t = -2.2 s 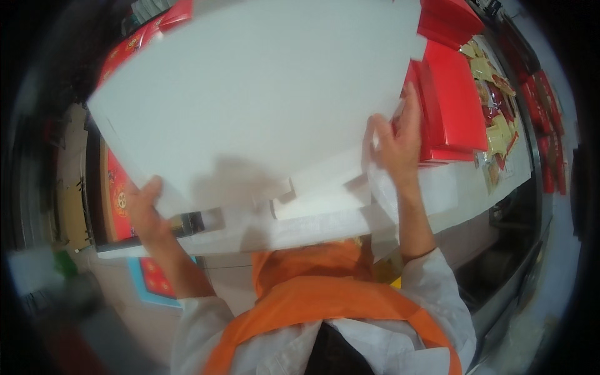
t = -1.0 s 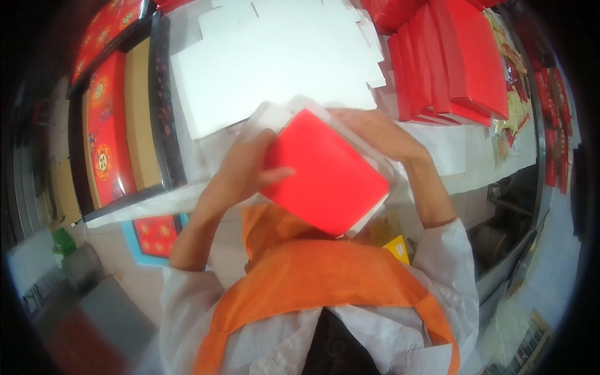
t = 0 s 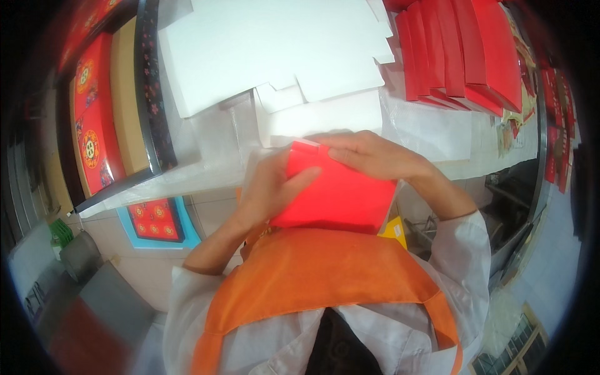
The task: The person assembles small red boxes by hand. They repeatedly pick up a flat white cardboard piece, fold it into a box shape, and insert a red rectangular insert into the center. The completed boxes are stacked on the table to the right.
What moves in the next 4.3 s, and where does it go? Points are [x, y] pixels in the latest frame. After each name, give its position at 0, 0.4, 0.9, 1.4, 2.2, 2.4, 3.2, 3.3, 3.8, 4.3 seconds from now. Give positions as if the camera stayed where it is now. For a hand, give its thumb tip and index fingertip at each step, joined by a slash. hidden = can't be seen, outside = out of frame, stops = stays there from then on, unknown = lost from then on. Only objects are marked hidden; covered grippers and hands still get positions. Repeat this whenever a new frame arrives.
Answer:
red and white cardboard box: [333, 190] [335, 191] [336, 195] [336, 193] [290, 45] [294, 24] [264, 56] [261, 57] [259, 59] [249, 70]
left hand: [316, 171]/[315, 157] [321, 169]/[319, 157] [324, 171]/[321, 163] [312, 168]/[309, 163] [252, 36]/outside [321, 133]/[310, 105] [307, 106]/[286, 83] [307, 106]/[286, 83] [310, 116]/[295, 95] [297, 118]/[291, 98]
right hand: [335, 151]/[310, 143] [339, 154]/[314, 144] [341, 166]/[316, 147] [355, 170]/[328, 155] [360, 77]/[345, 60] [360, 66]/[344, 51] [333, 93]/[324, 69] [335, 92]/[330, 66] [331, 99]/[324, 73] [311, 129]/[319, 83]

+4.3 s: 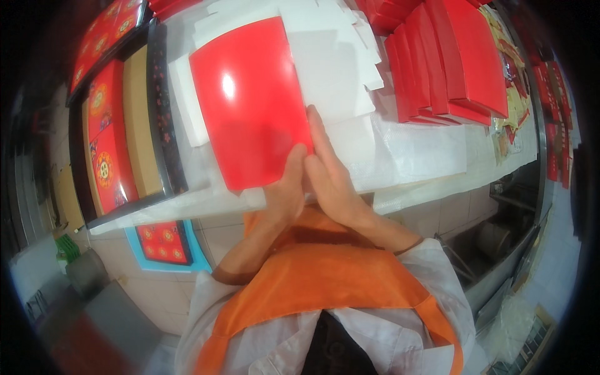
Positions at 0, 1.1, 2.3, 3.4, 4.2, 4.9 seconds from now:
red and white cardboard box: [251, 105] [310, 165] [310, 178] [311, 182] stops
left hand: [296, 147]/[289, 129] [255, 176]/[238, 140] [282, 146]/[271, 132] [273, 155]/[281, 143] [280, 162]/[289, 144] [276, 157]/[281, 153]
right hand: [307, 157]/[313, 115] [368, 126]/[381, 87] [344, 132]/[348, 119] [351, 131]/[342, 134] [346, 137]/[337, 142] [344, 137]/[335, 141]

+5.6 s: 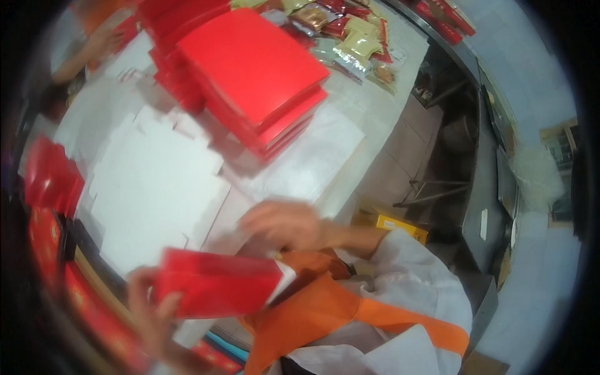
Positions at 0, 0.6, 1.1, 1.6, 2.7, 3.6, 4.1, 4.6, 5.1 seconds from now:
red and white cardboard box: [220, 283] [173, 262] [186, 263] [195, 269] [242, 284] [235, 287] [237, 287] [238, 285] [259, 128]
yellow snack packet: [359, 45] [352, 53] [382, 143] [183, 230] hidden hidden hidden hidden hidden
left hand: [177, 294]/[152, 273] [152, 300]/[141, 290] [154, 301]/[152, 295] [174, 312]/[169, 308] [216, 290]/[198, 278] [202, 285]/[191, 281] [200, 288]/[200, 284] [212, 297]/[194, 287] [236, 291]/[170, 254]
right hand: [265, 229]/[249, 219] [348, 51]/[360, 34] [380, 127]/[373, 105] [200, 207]/[191, 177] [234, 240]/[220, 232] [227, 245]/[219, 244] [230, 241]/[228, 248] [246, 259]/[233, 244] [295, 97]/[298, 41]

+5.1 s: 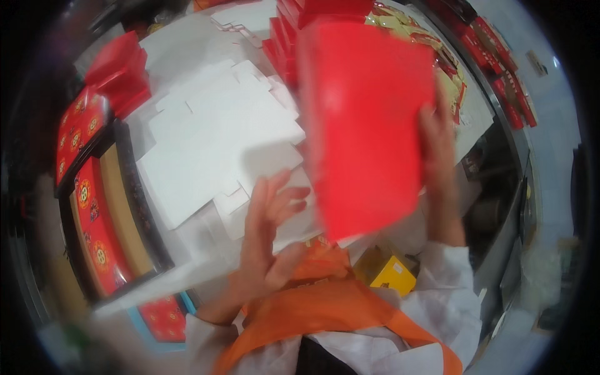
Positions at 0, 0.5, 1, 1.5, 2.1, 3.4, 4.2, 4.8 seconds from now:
red and white cardboard box: [367, 127] [388, 58] stops
red and white cardboard box: [217, 145] [217, 145] [217, 145] [219, 144] [214, 140] [211, 140] [190, 151] [271, 216]
left hand: [297, 240]/[259, 177] [167, 206]/[146, 198] [169, 194]/[155, 182] [174, 191]/[160, 182] [155, 187]/[164, 181] [149, 171]/[159, 160] [121, 218]/[117, 206] [219, 235]/[200, 190]
right hand: [415, 116]/[426, 80] [445, 52]/[443, 37] [256, 173]/[249, 147] [255, 173]/[250, 146] [256, 171]/[250, 146] [257, 170]/[250, 145] [283, 119]/[292, 87] [282, 157]/[284, 140]

